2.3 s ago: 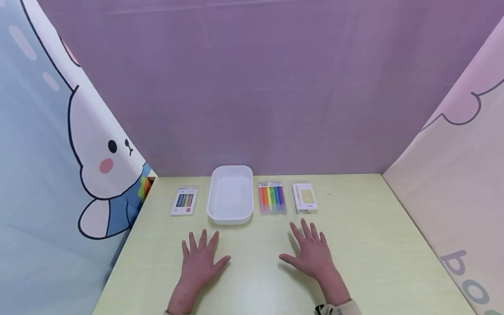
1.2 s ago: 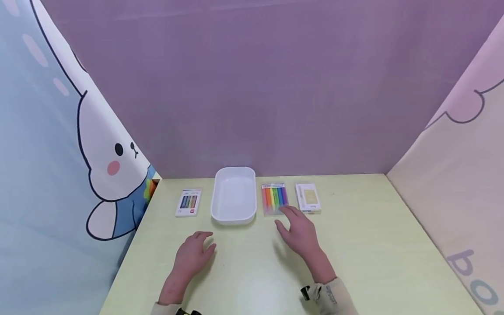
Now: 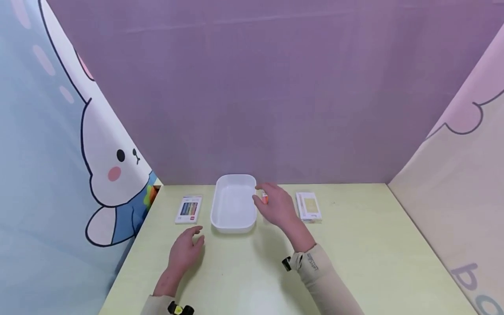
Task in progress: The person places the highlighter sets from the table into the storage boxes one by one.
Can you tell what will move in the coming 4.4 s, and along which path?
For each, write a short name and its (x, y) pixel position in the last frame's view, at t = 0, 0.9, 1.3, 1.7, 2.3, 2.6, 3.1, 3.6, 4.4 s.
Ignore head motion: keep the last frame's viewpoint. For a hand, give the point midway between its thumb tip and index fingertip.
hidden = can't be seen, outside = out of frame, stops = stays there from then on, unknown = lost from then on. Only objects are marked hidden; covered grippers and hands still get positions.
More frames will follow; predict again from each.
left hand: (201, 235) (194, 221) (191, 216) (188, 216) (189, 211) (189, 209) stops

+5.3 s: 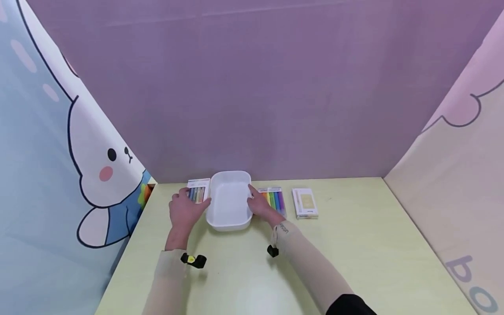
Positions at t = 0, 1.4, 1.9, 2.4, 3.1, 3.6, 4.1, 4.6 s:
white pastel highlighter box with red logo: (197, 195) (222, 191) (227, 202) stops
left hand: (196, 196) (222, 190) (220, 189) (209, 192) stops

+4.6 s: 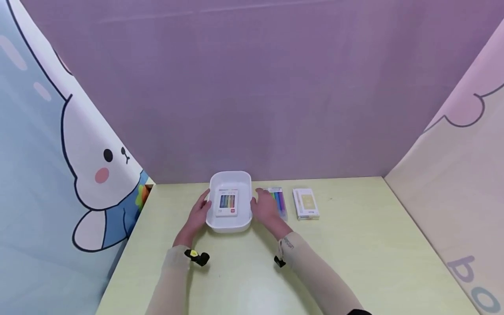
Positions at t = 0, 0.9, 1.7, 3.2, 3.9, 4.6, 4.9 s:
clear rainbow highlighter pack: (274, 203) (274, 203) (271, 204) (261, 188) (239, 188) (234, 194) (232, 194)
right hand: (253, 195) (263, 202) (268, 203) (259, 186) (236, 186) (231, 191) (229, 193)

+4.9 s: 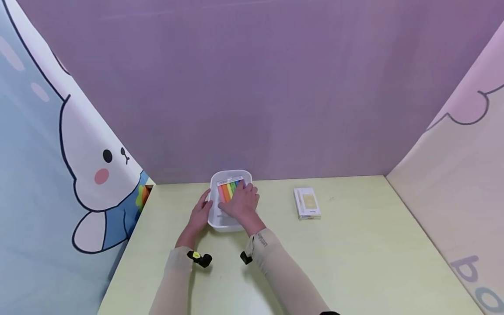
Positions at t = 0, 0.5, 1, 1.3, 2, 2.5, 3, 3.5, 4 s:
clear rainbow highlighter pack: (232, 194) (233, 203) stops
right hand: (230, 193) (229, 194) (246, 196) (261, 196) (287, 198) (298, 200) (301, 203) stops

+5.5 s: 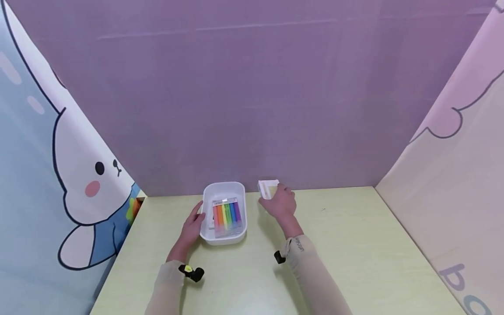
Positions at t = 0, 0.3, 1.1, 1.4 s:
white box with yellow panel: (272, 195) (261, 194) (239, 192) (234, 195)
right hand: (269, 194) (258, 192) (236, 190) (230, 193)

